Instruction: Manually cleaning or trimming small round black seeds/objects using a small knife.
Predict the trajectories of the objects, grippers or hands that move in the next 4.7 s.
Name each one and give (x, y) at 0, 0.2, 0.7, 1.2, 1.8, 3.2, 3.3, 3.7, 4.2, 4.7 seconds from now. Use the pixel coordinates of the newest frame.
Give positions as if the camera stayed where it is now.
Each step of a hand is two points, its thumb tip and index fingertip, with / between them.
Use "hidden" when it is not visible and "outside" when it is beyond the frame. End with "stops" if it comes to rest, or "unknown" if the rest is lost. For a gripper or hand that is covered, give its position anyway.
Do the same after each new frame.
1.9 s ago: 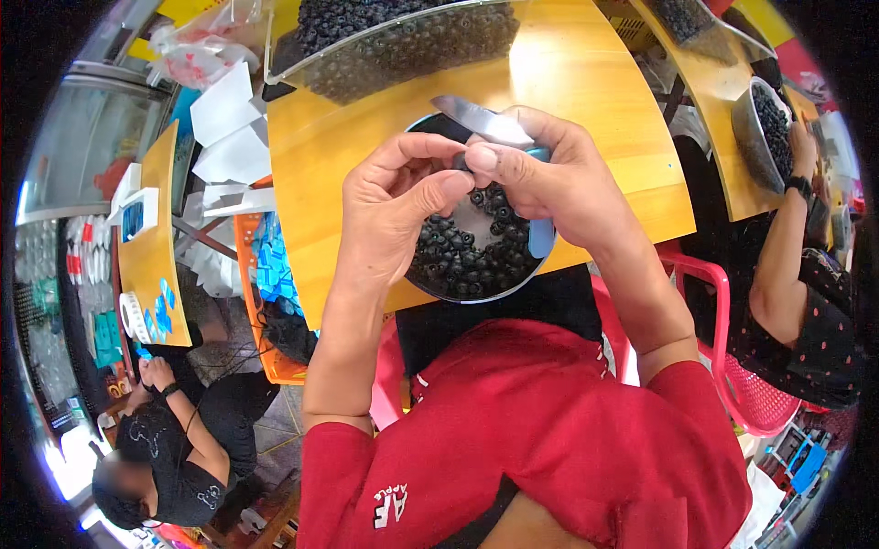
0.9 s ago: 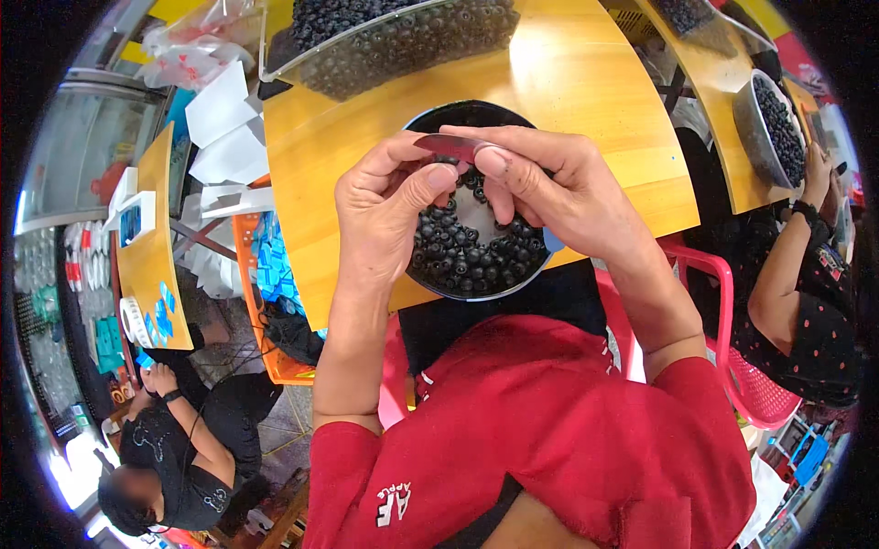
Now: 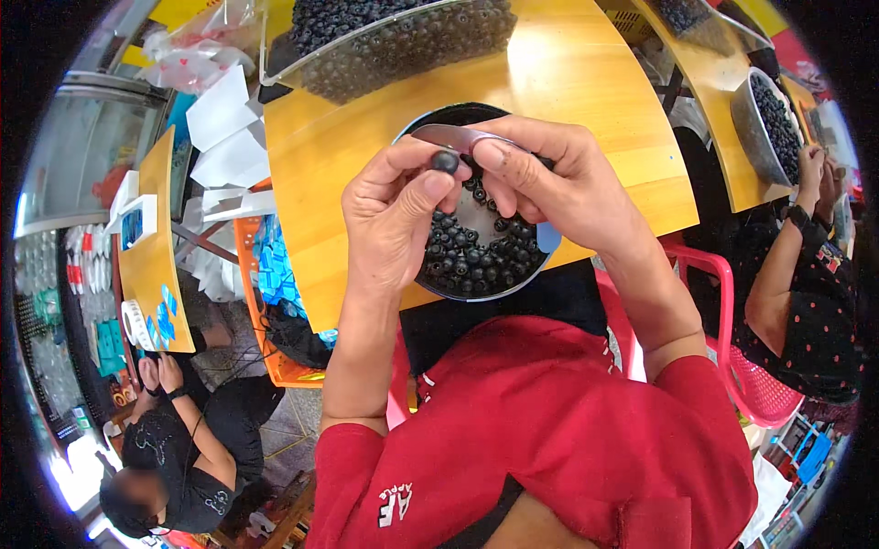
small knife with blue handle: (507, 155) (505, 157) (505, 157) (509, 160) (501, 167) (561, 124) (562, 123) (564, 131) (556, 136) (532, 144)
left hand: (439, 176)/(437, 150) (429, 180)/(429, 148) (425, 180)/(432, 149) (440, 179)/(442, 156) (425, 166)/(428, 135) (486, 198)/(482, 196) (490, 206)/(487, 197) (483, 199)/(476, 191) (471, 185)/(471, 158) (461, 193)/(463, 165)
right hand: (486, 143)/(450, 131) (487, 150)/(447, 143) (481, 151)/(448, 141) (485, 154)/(459, 147) (486, 143)/(447, 133) (525, 117)/(497, 106) (525, 119)/(498, 108) (525, 127)/(495, 119) (516, 127)/(495, 128) (472, 159)/(466, 131)

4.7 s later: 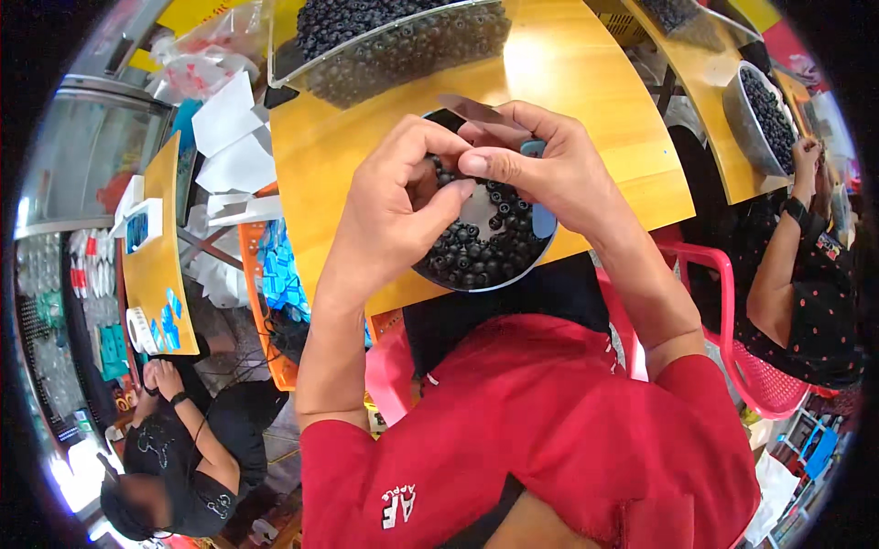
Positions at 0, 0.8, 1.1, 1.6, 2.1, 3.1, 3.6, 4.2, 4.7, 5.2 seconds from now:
small knife with blue handle: (526, 137) (522, 140) (501, 158) (496, 159) (499, 153) (493, 161) (494, 157) (493, 155) (498, 153) (500, 151)
small round black seed: (457, 167) (446, 156) (436, 151) (429, 151) (431, 147) (434, 147) (436, 145) (431, 141) (433, 143) (432, 153)
left hand: (460, 186)/(462, 159) (438, 164)/(446, 143) (427, 154)/(435, 138) (423, 160)/(427, 137) (425, 155)/(429, 130) (430, 157)/(431, 136) (433, 155)/(436, 139) (428, 152)/(433, 133) (425, 156)/(435, 129) (418, 167)/(439, 135)
right hand: (470, 152)/(464, 127) (476, 134)/(459, 131) (484, 149)/(453, 120) (478, 148)/(440, 124) (481, 144)/(443, 122) (470, 144)/(440, 125) (472, 147)/(441, 125) (470, 142)/(440, 122) (480, 138)/(446, 118) (477, 141)/(440, 127)

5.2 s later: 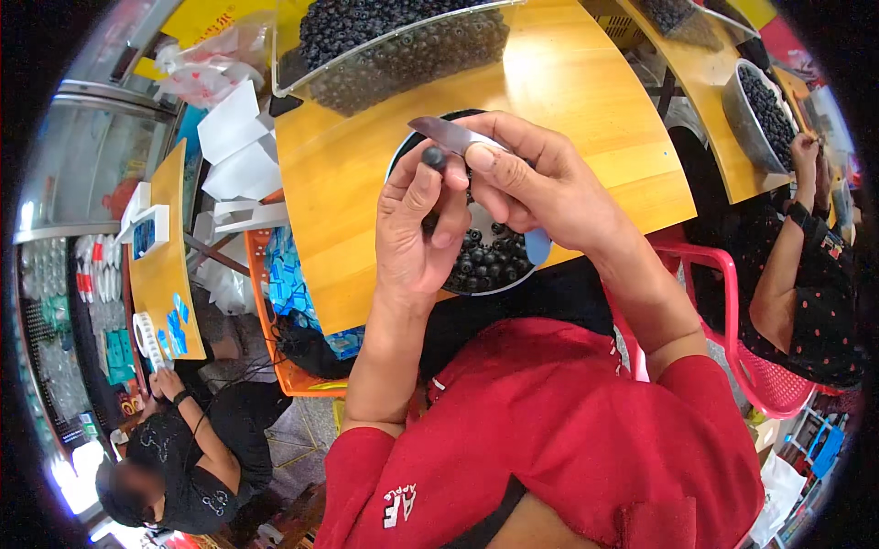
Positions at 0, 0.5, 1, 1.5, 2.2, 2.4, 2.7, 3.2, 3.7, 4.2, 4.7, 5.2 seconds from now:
small knife with blue handle: (500, 155) (506, 161) (520, 143) (505, 163) (579, 119) (578, 123) (576, 130) (529, 161) (534, 148) (534, 148) (506, 173) (502, 168)
small round black seed: (434, 158) (438, 160) (443, 161) (451, 173) hidden hidden hidden hidden hidden hidden hidden hidden
small round black seed: hidden hidden hidden hidden hidden hidden hidden (469, 174) (477, 166) (467, 167) (448, 165) (440, 164)
left hand: (420, 172)/(440, 141) (420, 175)/(448, 147) (433, 170)/(442, 136) (455, 190)/(450, 152) (422, 158)/(441, 167) (476, 221)/(472, 217) (482, 220)/(471, 209) (475, 186)/(455, 160) (479, 182)/(466, 161) (464, 178)/(466, 159) (442, 170)/(446, 160) (433, 176)/(437, 154)
right hand: (476, 145)/(442, 133) (488, 149)/(448, 135) (473, 155)/(460, 124) (475, 158)/(470, 173) (548, 106)/(519, 115) (550, 111)/(522, 120) (545, 120)/(521, 130) (495, 154)/(479, 161) (495, 144)/(481, 145) (489, 137)/(475, 138) (488, 170)/(454, 142) (484, 160)/(446, 138)

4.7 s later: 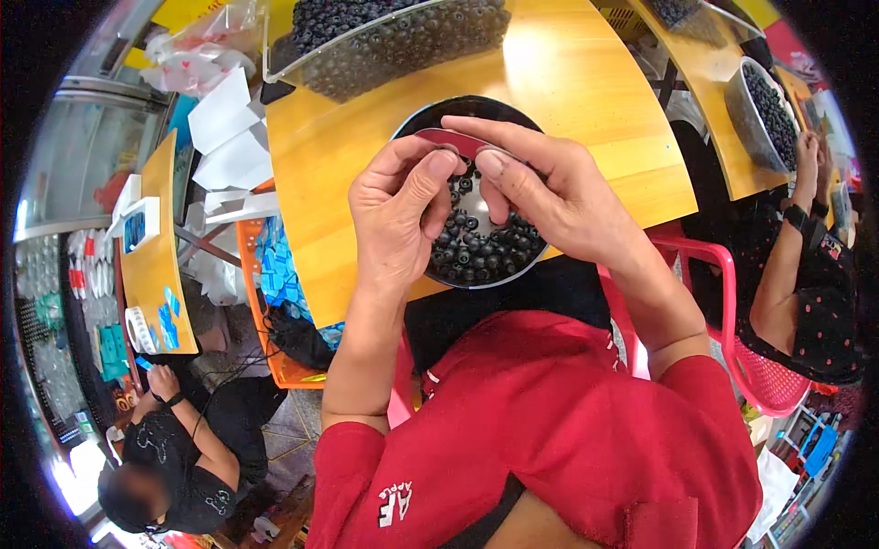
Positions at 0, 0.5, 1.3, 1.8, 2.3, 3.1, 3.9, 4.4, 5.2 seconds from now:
small knife with blue handle: (508, 161) (505, 155) (503, 161) (501, 158) (501, 142) (507, 149) (516, 120) (568, 126) (530, 147)
small round black seed: (446, 151) (438, 150) (444, 166) (434, 149) (436, 144) (447, 150) (367, 155) hidden hidden
left hand: (440, 156)/(445, 146) (431, 163)/(435, 140) (424, 178)/(430, 144) (427, 154)/(431, 136) (426, 154)/(432, 136) (426, 159)/(443, 134) (332, 158)/(391, 134) (473, 219)/(470, 213) (471, 172)/(471, 146)
right hand: (489, 157)/(453, 127) (486, 147)/(445, 123) (489, 150)/(441, 137) (482, 146)/(444, 114) (477, 135)/(445, 121) (486, 136)/(440, 118) (460, 128)/(451, 106) (532, 117)/(501, 117) (479, 153)/(472, 143)

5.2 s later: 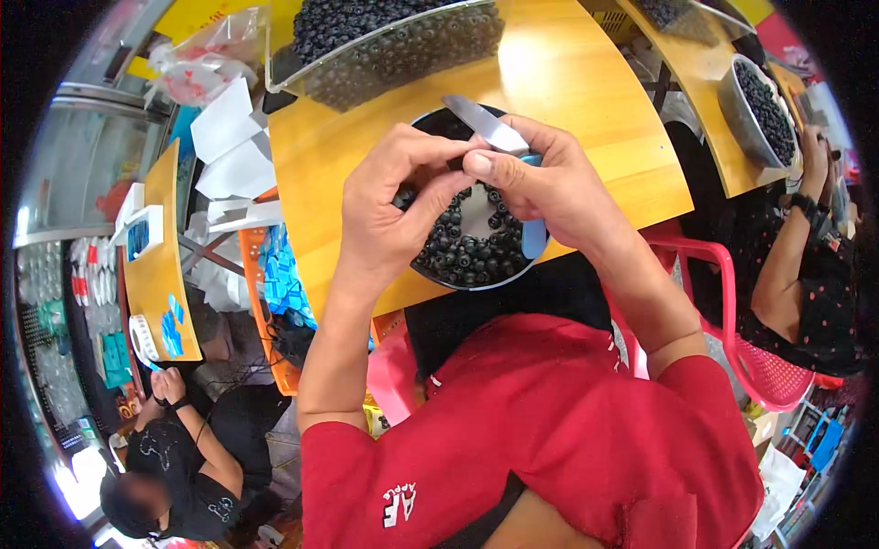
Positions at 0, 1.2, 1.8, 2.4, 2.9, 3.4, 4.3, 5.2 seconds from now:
small knife with blue handle: (523, 151) (513, 154) (489, 159) (490, 156) (488, 153) (492, 154) (486, 158) (497, 144)
small round black seed: (457, 162) (457, 165) (439, 159) (440, 163) (437, 159) (440, 164) (433, 158) (425, 177)
left hand: (467, 177)/(467, 152) (458, 183)/(447, 151) (435, 165)/(436, 145) (433, 172)/(433, 151) (423, 173)/(428, 144) (426, 177)/(431, 150) (430, 168)/(429, 143) (407, 179)/(426, 161)
right hand: (475, 159)/(468, 149) (480, 155)/(467, 144) (478, 155)/(446, 126) (478, 151)/(447, 143) (480, 147)/(448, 137) (483, 142)/(452, 149) (477, 147)/(447, 163) (448, 153)/(430, 137)

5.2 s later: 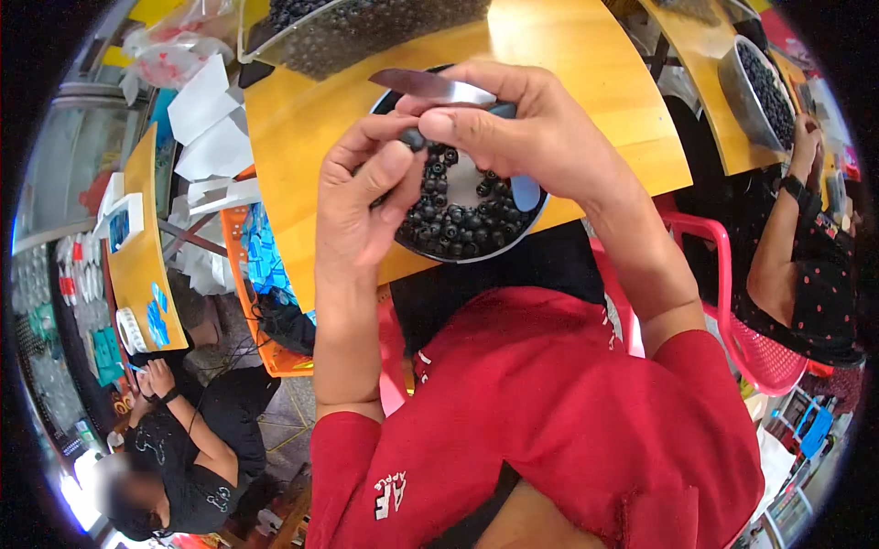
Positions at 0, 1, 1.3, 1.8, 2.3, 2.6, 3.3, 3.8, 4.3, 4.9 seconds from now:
small knife with blue handle: (492, 103) (547, 88) (522, 100) (509, 109) (510, 110) (512, 105) (485, 125) (485, 118) (483, 120) (487, 113)
small round black seed: hidden hidden (439, 106) (437, 116) (439, 109) (437, 108) (422, 121) (423, 127) (421, 126) (424, 120)
left hand: (390, 142)/(412, 123) (452, 141)/(461, 140) (409, 96)/(436, 89) (434, 128)/(429, 100) (444, 128)/(427, 99) (439, 128)/(427, 105) (418, 123)/(423, 116) (417, 136)/(422, 116) (410, 136)/(415, 116) (407, 126)/(416, 102)
right hand: (436, 112)/(417, 96) (507, 79)/(478, 76) (467, 94)/(452, 85) (459, 105)/(447, 97) (465, 106)/(440, 97) (464, 100)/(447, 89) (465, 106)/(426, 85) (462, 103)/(428, 110) (463, 105)/(420, 100) (473, 95)/(426, 93)

